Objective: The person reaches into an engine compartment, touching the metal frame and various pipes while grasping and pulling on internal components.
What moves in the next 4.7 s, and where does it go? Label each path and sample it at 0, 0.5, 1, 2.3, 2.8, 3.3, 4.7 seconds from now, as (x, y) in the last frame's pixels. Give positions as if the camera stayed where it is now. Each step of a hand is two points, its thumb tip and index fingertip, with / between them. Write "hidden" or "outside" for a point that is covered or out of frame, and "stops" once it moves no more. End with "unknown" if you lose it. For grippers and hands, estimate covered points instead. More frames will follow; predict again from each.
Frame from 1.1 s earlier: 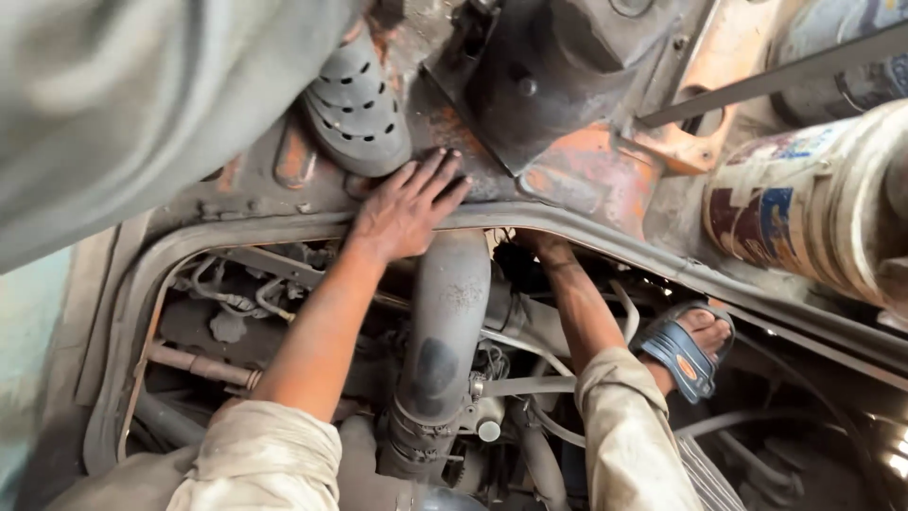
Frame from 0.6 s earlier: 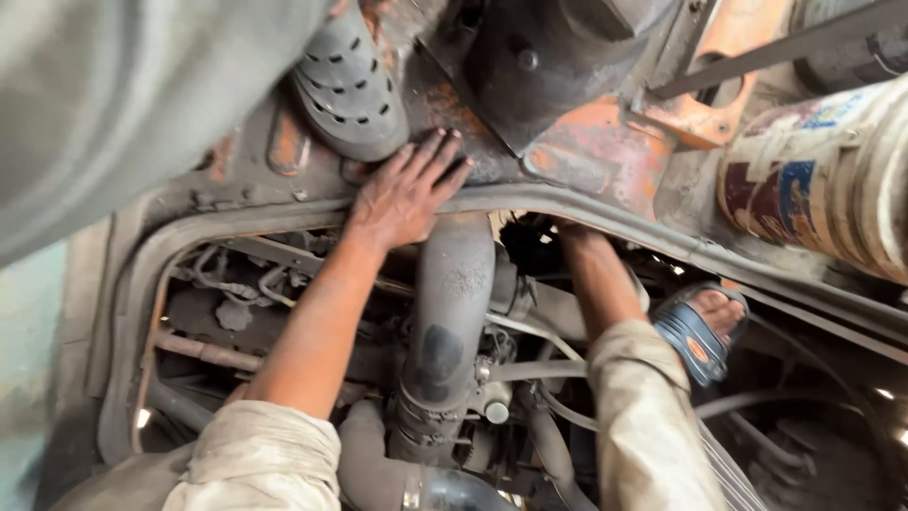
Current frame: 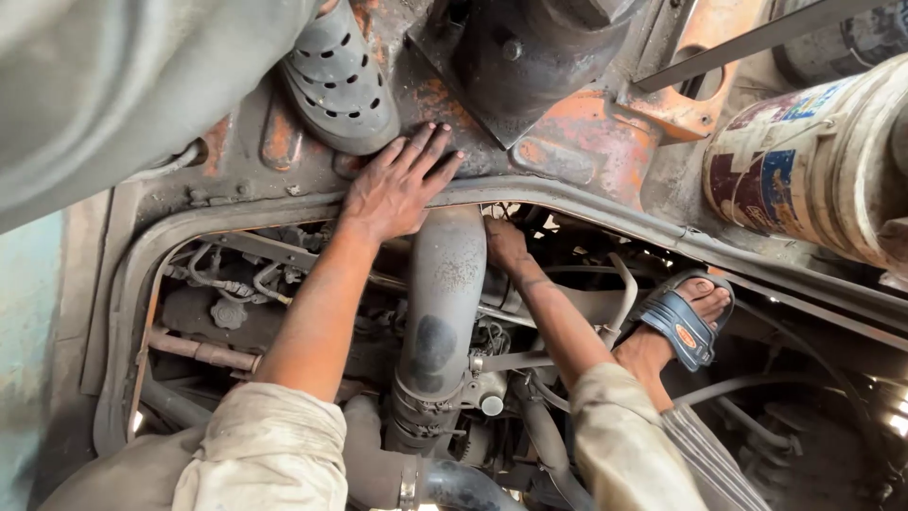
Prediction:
right hand: (480, 234)/(486, 227) (525, 164)/(523, 150) (504, 220)/(505, 216) (500, 223)/(501, 225) (522, 184)/(522, 168) (526, 157)/(528, 142) (495, 213)/(497, 207)

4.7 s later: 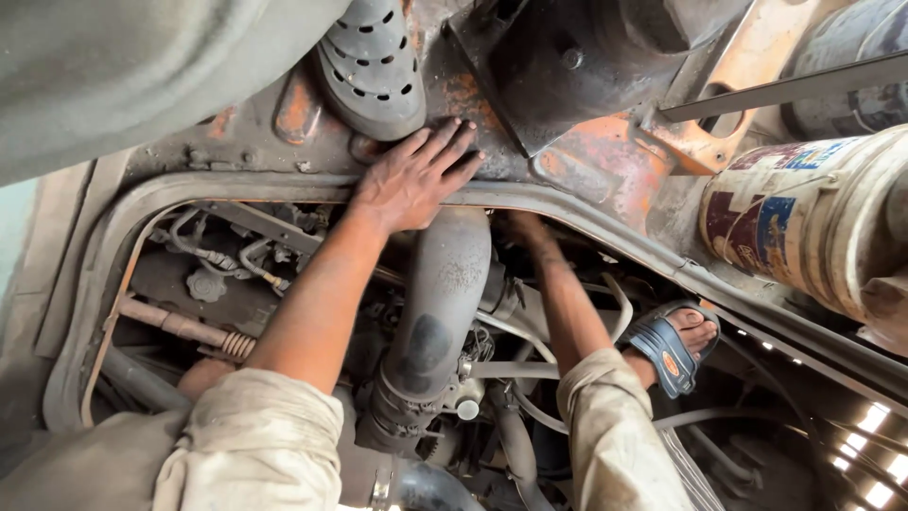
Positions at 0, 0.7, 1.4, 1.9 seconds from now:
right hand: (491, 212)/(493, 206) (505, 197)/(508, 190) (500, 194)/(503, 185) (481, 186)/(483, 172)

